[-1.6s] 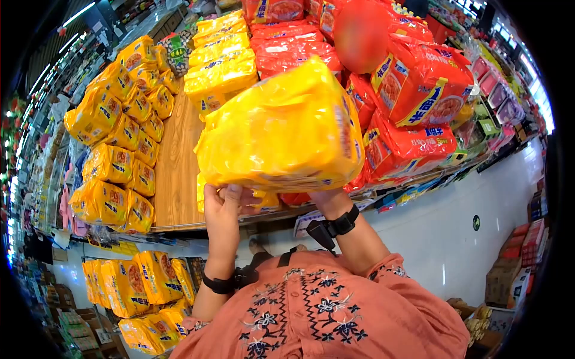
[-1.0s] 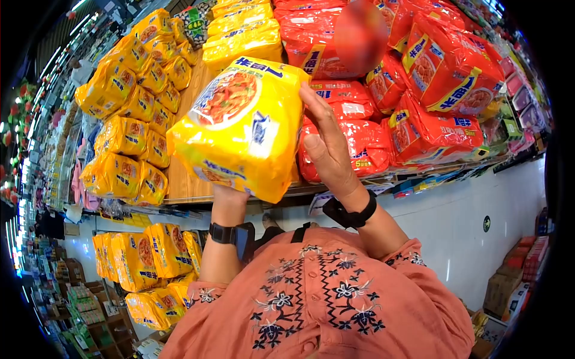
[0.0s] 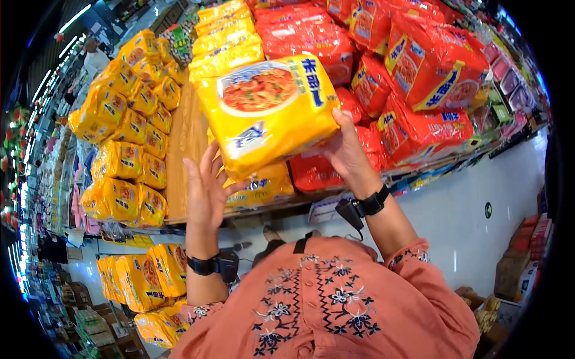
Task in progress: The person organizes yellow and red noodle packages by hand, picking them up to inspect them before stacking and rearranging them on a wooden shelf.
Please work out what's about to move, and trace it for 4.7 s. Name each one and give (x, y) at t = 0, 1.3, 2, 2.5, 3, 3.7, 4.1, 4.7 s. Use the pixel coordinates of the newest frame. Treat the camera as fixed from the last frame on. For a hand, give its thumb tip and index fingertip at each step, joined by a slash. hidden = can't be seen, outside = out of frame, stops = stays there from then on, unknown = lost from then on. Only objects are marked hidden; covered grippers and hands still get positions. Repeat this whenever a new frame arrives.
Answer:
yellow noodle multipack: (268, 112) (252, 131) (251, 139) (251, 141) (232, 119) (253, 135) (251, 123) (248, 124)
left hand: (186, 155)/(223, 141) (193, 153)/(219, 139) (197, 170)/(216, 171) (216, 175)/(232, 165) (179, 90)/(180, 88) (265, 98)/(261, 72) (226, 113)/(220, 90) (208, 159)/(211, 145)
right hand: (337, 108)/(314, 103) (302, 144)/(299, 121) (276, 101)/(279, 78) (281, 100)/(276, 84) (286, 137)/(284, 123) (260, 177)/(251, 176) (278, 172)/(271, 175) (309, 97)/(301, 97)

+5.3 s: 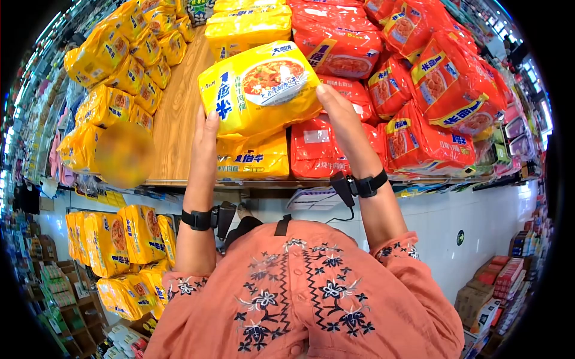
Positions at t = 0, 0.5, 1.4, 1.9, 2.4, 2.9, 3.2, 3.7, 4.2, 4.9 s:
yellow noodle multipack: (261, 91) (261, 90) (260, 90) (254, 81) (245, 112) (245, 116) (244, 104) (249, 66) (248, 69) (248, 71)
left hand: (212, 113)/(214, 98) (212, 107)/(219, 97) (203, 90)/(220, 90) (199, 87)/(212, 81) (199, 128)/(197, 108) (205, 142)/(201, 124) (198, 127)/(198, 110) (210, 75)/(212, 65) (198, 77)/(205, 69) (195, 65)/(207, 62)
right hand: (323, 87)/(308, 85) (320, 88)/(308, 84) (311, 61)/(298, 73) (313, 64)/(299, 65) (294, 127)/(296, 101) (292, 138)/(295, 105) (293, 125)/(294, 94) (286, 80)/(285, 59) (291, 81)/(294, 62) (294, 65)/(290, 63)

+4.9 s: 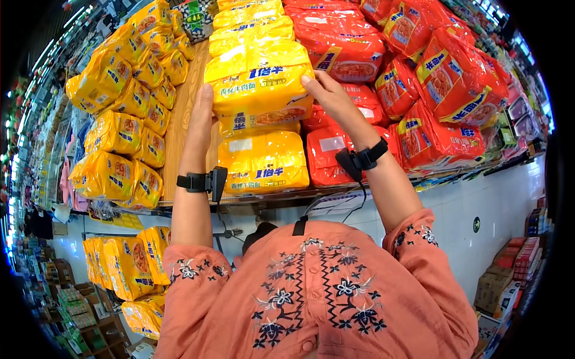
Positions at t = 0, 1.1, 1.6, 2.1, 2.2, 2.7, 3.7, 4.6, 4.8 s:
yellow noodle multipack: (102, 176) (102, 176) (102, 176) (102, 176) (102, 176) (102, 176) (103, 176) (99, 188) (108, 192)
left hand: (207, 86)/(217, 81) (227, 105)/(215, 101) (226, 115)/(211, 108) (211, 129)/(197, 120) (189, 144)/(182, 137) (84, 193)/(85, 192) (81, 169)/(85, 178) (59, 176)/(63, 174) (67, 179)/(72, 175)
right hand: (306, 78)/(300, 75) (304, 93)/(293, 92) (311, 101)/(308, 93) (315, 116)/(311, 105) (313, 127)/(305, 121) (238, 159)/(235, 160) (231, 169)/(229, 167) (181, 167)/(182, 169) (168, 156)/(171, 165)

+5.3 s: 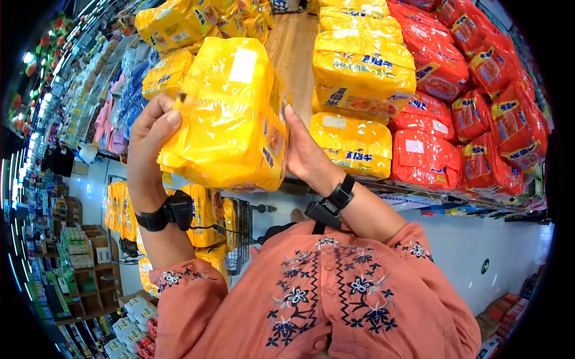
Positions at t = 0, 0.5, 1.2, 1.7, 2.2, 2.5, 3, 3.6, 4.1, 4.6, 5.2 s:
yellow noodle multipack: (226, 117) (236, 126) (253, 121) (267, 124) (258, 124) (259, 126) (267, 129) (314, 121) (329, 128) (354, 150) (279, 156)
left hand: (175, 114)/(176, 113) (189, 158)/(183, 152) (206, 172)/(197, 167) (216, 173)/(207, 166) (207, 166)/(204, 163) (210, 175)/(205, 169) (216, 182)/(210, 178) (283, 157)/(277, 155) (271, 107)/(256, 77) (282, 120)/(304, 102) (205, 146)/(238, 129)
right hand: (290, 106)/(258, 105) (302, 112)/(273, 106) (330, 110)/(294, 98) unknown

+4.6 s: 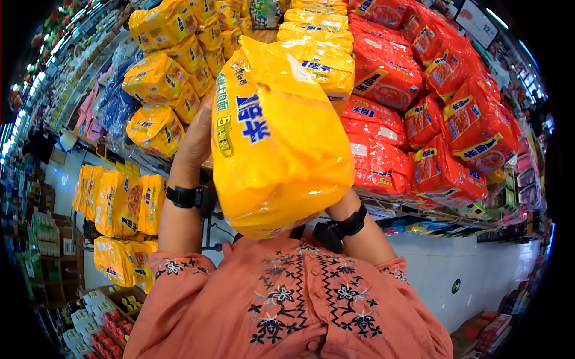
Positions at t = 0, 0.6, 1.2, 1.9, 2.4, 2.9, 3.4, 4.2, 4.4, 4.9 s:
yellow noodle multipack: (277, 139) (209, 145) (191, 136) (197, 131) (194, 140) (192, 124) (216, 114) (223, 115) (214, 111) (201, 120)
left hand: (206, 104)/(232, 94) (158, 131)/(188, 121) (163, 145)/(183, 135) (138, 142)/(168, 139) (140, 144)/(158, 139) (126, 136)/(143, 124) (127, 134)/(141, 126) (133, 130)/(152, 122) (128, 132)/(155, 119) (140, 135)/(160, 130)
right hand: (317, 124)/(283, 124) (239, 138)/(213, 147) (215, 120)/(215, 137) (242, 117)/(232, 115) (234, 128)/(217, 131) (246, 128)/(226, 127) (248, 129)/(230, 123) (270, 121)/(243, 114) (277, 119)/(254, 113) (245, 122)/(236, 113)

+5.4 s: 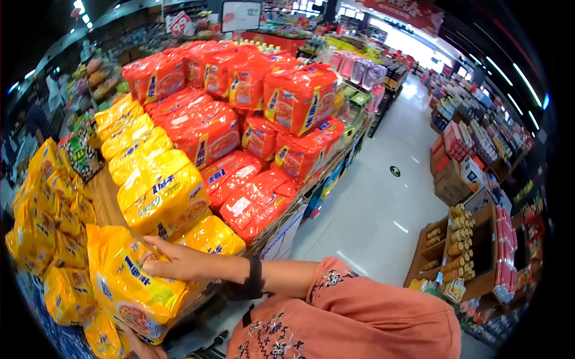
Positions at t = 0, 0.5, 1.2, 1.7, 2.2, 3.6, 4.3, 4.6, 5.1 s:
yellow noodle multipack: (137, 280) (112, 289) (107, 312) (114, 318) (126, 325) (132, 326) (135, 319) (135, 318) (130, 309)
left hand: (117, 320)/(125, 306) (116, 300)/(123, 288) (114, 314)/(122, 294) (123, 320)/(130, 299) (134, 320)/(143, 298) (139, 305)/(154, 292) (141, 299)/(156, 286) (141, 297)/(156, 285) (146, 307)/(159, 293)
right hand: (145, 268)/(141, 243) (139, 284)/(129, 255) (149, 330)/(108, 293) (153, 335)/(123, 325) (163, 352)/(146, 353) outside outside/(150, 358) outside/(150, 358) (168, 353)/(145, 333)

